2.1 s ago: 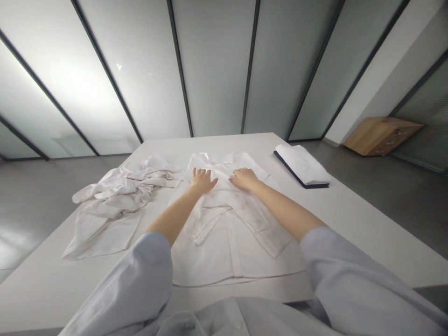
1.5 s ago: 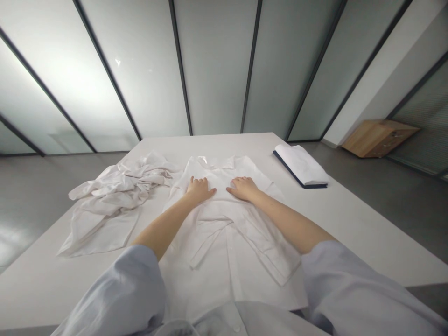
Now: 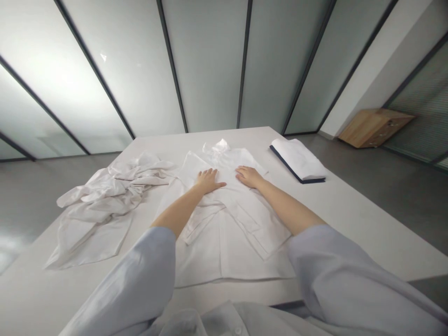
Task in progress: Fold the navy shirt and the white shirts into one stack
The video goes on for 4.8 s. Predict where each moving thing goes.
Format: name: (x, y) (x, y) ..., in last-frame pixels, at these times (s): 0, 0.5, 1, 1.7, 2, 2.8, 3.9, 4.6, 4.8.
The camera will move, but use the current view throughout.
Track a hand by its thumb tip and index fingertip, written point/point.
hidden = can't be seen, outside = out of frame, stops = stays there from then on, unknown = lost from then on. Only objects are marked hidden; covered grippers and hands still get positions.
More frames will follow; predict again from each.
left hand: (226, 183)/(219, 172) (238, 195)/(237, 196) (138, 156)/(133, 150) (181, 176)/(185, 171) (208, 173)/(205, 178) (201, 184)/(207, 177) unknown
right hand: (238, 175)/(236, 170) (243, 169)/(242, 172) (231, 193)/(224, 187) (239, 180)/(230, 180) (244, 161)/(237, 164) (252, 168)/(254, 163) (254, 175)/(258, 172) (252, 164)/(251, 165) (254, 164)/(253, 164)

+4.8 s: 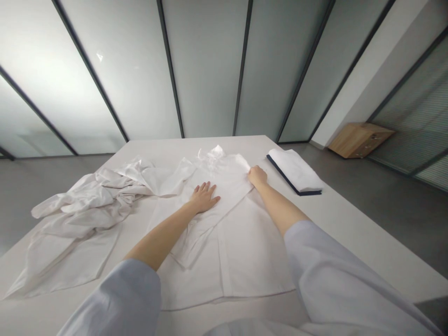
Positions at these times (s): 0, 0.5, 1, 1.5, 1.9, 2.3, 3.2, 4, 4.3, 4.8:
white long-sleeved shirt: (221, 213) (220, 210) (220, 205) stops
left hand: (219, 197)/(215, 186) (209, 192)/(202, 183) (208, 189)/(199, 180) (203, 191)/(202, 187) (201, 197)/(201, 192) (180, 186)/(179, 181) (186, 188)/(178, 175) (207, 203)/(209, 200) (203, 201)/(207, 196) (197, 197)/(197, 186)
right hand: (250, 173)/(250, 173) (236, 176)/(238, 173) (223, 185)/(229, 177) (229, 187)/(229, 184) (230, 189)/(229, 185) (230, 190)/(229, 185) (231, 190)/(229, 185) (201, 184)/(198, 182) (224, 171)/(222, 172) (250, 173)/(250, 171)

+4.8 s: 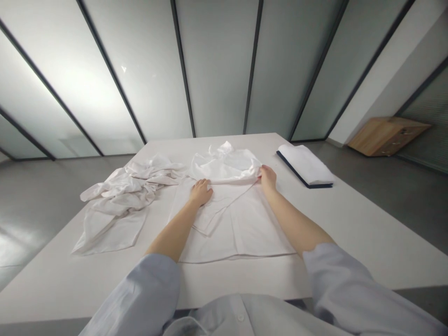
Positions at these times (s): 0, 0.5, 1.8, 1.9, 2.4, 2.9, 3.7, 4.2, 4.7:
white long-sleeved shirt: (228, 198) (228, 197) (229, 198) (229, 198) (229, 198) (230, 198) (230, 199) (230, 209) (232, 217)
left hand: (210, 189)/(210, 180) (212, 188)/(209, 178) (198, 181)/(202, 176) (197, 182)/(203, 177) (213, 178)/(208, 171) (217, 184)/(207, 174) (213, 182)/(206, 175) (215, 179)/(210, 171) (214, 184)/(208, 176)
right hand: (260, 167)/(259, 165) (277, 167)/(278, 161) (270, 192)/(273, 196) (270, 197)/(274, 197) (253, 188)/(253, 179) (252, 205)/(253, 188) (244, 183)/(246, 176) (241, 177)/(243, 173) (237, 183)/(240, 178)

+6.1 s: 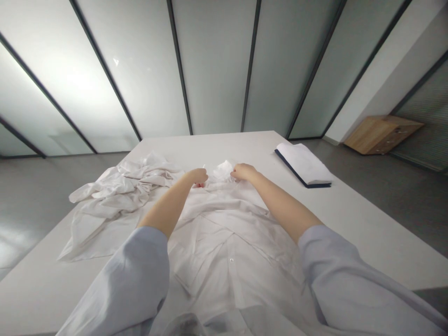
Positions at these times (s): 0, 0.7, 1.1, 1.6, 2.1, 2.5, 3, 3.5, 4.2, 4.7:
white long-sleeved shirt: (225, 233) (225, 229) (227, 230) (226, 230) (227, 229) (226, 227) (227, 211) (226, 193) (226, 180) (227, 173)
left hand: (208, 178)/(207, 179) (209, 168)/(208, 168) (208, 165)/(207, 161) (211, 174)/(203, 169) (212, 176)/(206, 167) (218, 194)/(208, 190) (216, 184)/(207, 174) (221, 184)/(210, 176) (226, 187)/(216, 178) (222, 181)/(214, 174)
right hand: (233, 175)/(235, 178) (234, 167)/(233, 167) (238, 161)/(236, 163) (236, 169)/(240, 169) (237, 170)/(243, 166) (236, 188)/(239, 188) (230, 188)/(233, 179) (232, 177)/(235, 170) (228, 178)/(232, 172) (232, 184)/(235, 176)

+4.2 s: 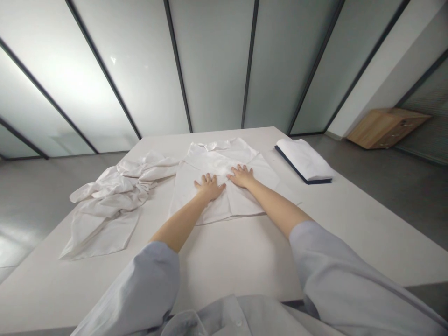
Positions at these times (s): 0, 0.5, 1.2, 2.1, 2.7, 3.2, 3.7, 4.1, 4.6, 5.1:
white long-sleeved shirt: (225, 177) (226, 170) (225, 174) (226, 173) (226, 172) (223, 172) (225, 172) (224, 173) (225, 174) (229, 165)
left hand: (225, 184)/(215, 176) (221, 178)/(213, 171) (211, 193)/(208, 184) (225, 207)/(228, 203) (217, 204)/(226, 200) (213, 204)/(222, 200) (209, 203)/(216, 201) (172, 205)/(182, 200) (162, 190)/(165, 192) unknown
right hand: (227, 175)/(231, 168) (231, 180)/(235, 173) (239, 189)/(238, 184) (236, 193)/(233, 194) (232, 202)/(227, 200) (235, 201)/(229, 198) (244, 199)/(239, 199) (280, 199)/(265, 193) (296, 180)/(290, 181) (293, 136)/(290, 138)

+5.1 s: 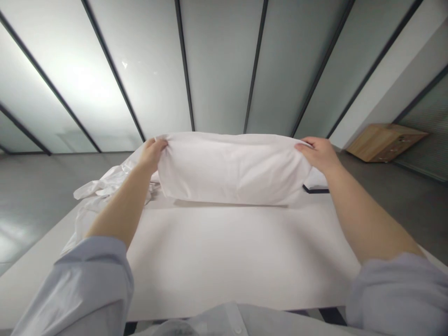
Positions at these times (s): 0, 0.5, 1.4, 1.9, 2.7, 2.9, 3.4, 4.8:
white long-sleeved shirt: (232, 171) (228, 187) (227, 185) (227, 188) (229, 177) stops
right hand: (296, 147)/(293, 148) (271, 173)/(268, 174) (269, 160)/(268, 158) (263, 165)/(269, 159) (232, 181)/(230, 183) (232, 179)/(231, 180) (231, 185)/(230, 182) (232, 183)/(234, 175)

